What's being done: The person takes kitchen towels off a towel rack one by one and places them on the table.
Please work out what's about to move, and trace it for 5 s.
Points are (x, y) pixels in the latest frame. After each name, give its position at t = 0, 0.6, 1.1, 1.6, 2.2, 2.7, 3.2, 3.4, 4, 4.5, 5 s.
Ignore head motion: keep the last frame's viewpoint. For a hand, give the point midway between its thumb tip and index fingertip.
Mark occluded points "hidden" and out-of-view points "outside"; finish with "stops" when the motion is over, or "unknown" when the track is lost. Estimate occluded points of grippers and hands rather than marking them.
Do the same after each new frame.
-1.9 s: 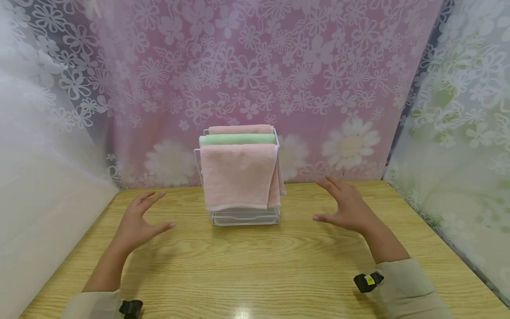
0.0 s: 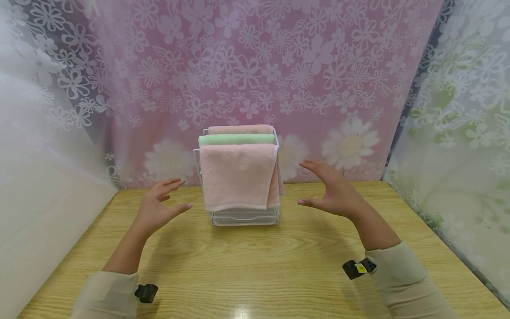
left hand: (193, 192) (201, 185) (206, 175) (208, 169) (205, 154) (205, 150) (207, 151) stops
right hand: (305, 183) (297, 175) (292, 166) (279, 158) (266, 152) (257, 149) (252, 150) (250, 150) (242, 150) (242, 151) (245, 145)

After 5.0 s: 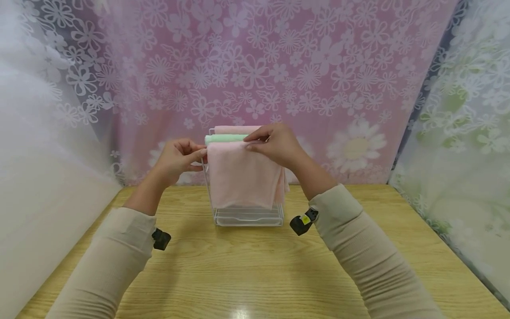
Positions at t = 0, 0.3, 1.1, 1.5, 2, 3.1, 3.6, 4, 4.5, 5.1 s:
pink towel: (243, 174) (245, 170) (250, 168) (251, 170) (254, 172) (258, 177) (265, 179) (269, 180) (269, 182) (278, 201)
right hand: (251, 145) (255, 139) (264, 139) (267, 141) (270, 147) (280, 163) (285, 169) (291, 175) (297, 181) (302, 184)

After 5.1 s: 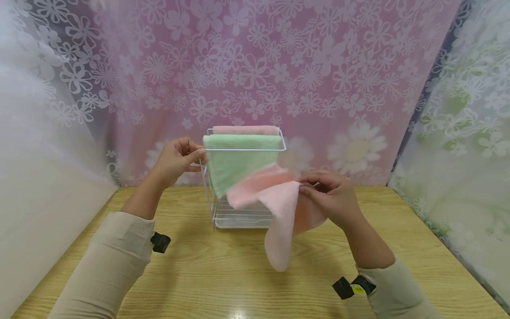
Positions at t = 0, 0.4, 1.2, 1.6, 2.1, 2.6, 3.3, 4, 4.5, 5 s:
pink towel: (280, 204) (288, 217) (311, 223) (318, 225) (322, 221) (324, 219) (322, 214) (317, 208) (315, 205) (313, 207)
right hand: (304, 186) (308, 189) (329, 195) (333, 197) (336, 194) (337, 189) (333, 183) (325, 177) (323, 176) (319, 179)

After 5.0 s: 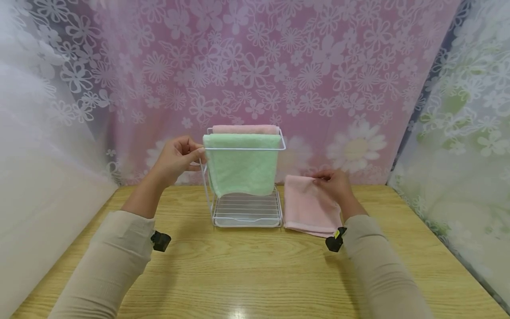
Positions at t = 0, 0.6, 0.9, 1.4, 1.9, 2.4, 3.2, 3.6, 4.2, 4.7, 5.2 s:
right hand: (318, 178) (316, 186) (321, 183) (325, 179) (318, 180) (312, 182) (307, 176) (306, 172) (304, 162) (298, 153) (288, 147)

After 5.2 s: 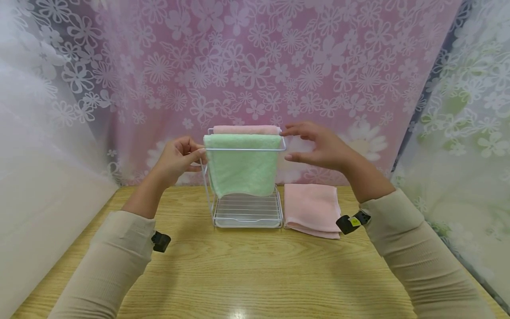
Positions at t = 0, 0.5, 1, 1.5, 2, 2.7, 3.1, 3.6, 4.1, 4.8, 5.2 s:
light green towel: (242, 164) (242, 164) (242, 164) (242, 164) (242, 164) (242, 165) (243, 166) (244, 164) (245, 163) (246, 154) (247, 151)
right hand: (288, 147) (277, 141) (266, 138) (260, 137) (250, 137) (250, 141) (252, 142) (256, 140) (258, 136) (263, 127) (266, 124)

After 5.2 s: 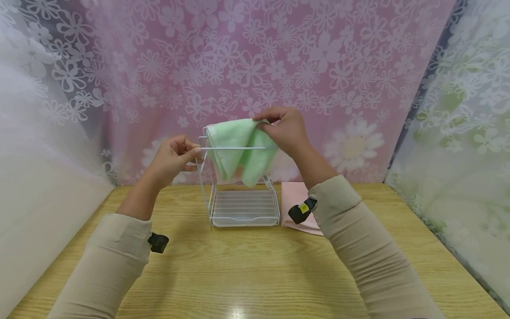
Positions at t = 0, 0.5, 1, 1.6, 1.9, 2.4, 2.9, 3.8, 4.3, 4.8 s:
light green towel: (243, 150) (244, 147) (246, 143) (251, 137) (253, 135) (258, 132) (268, 130) (282, 129) (287, 130) (292, 130)
right hand: (262, 122) (266, 122) (271, 120) (279, 116) (284, 114) (294, 114) (307, 114) (325, 114) (333, 116) (341, 121)

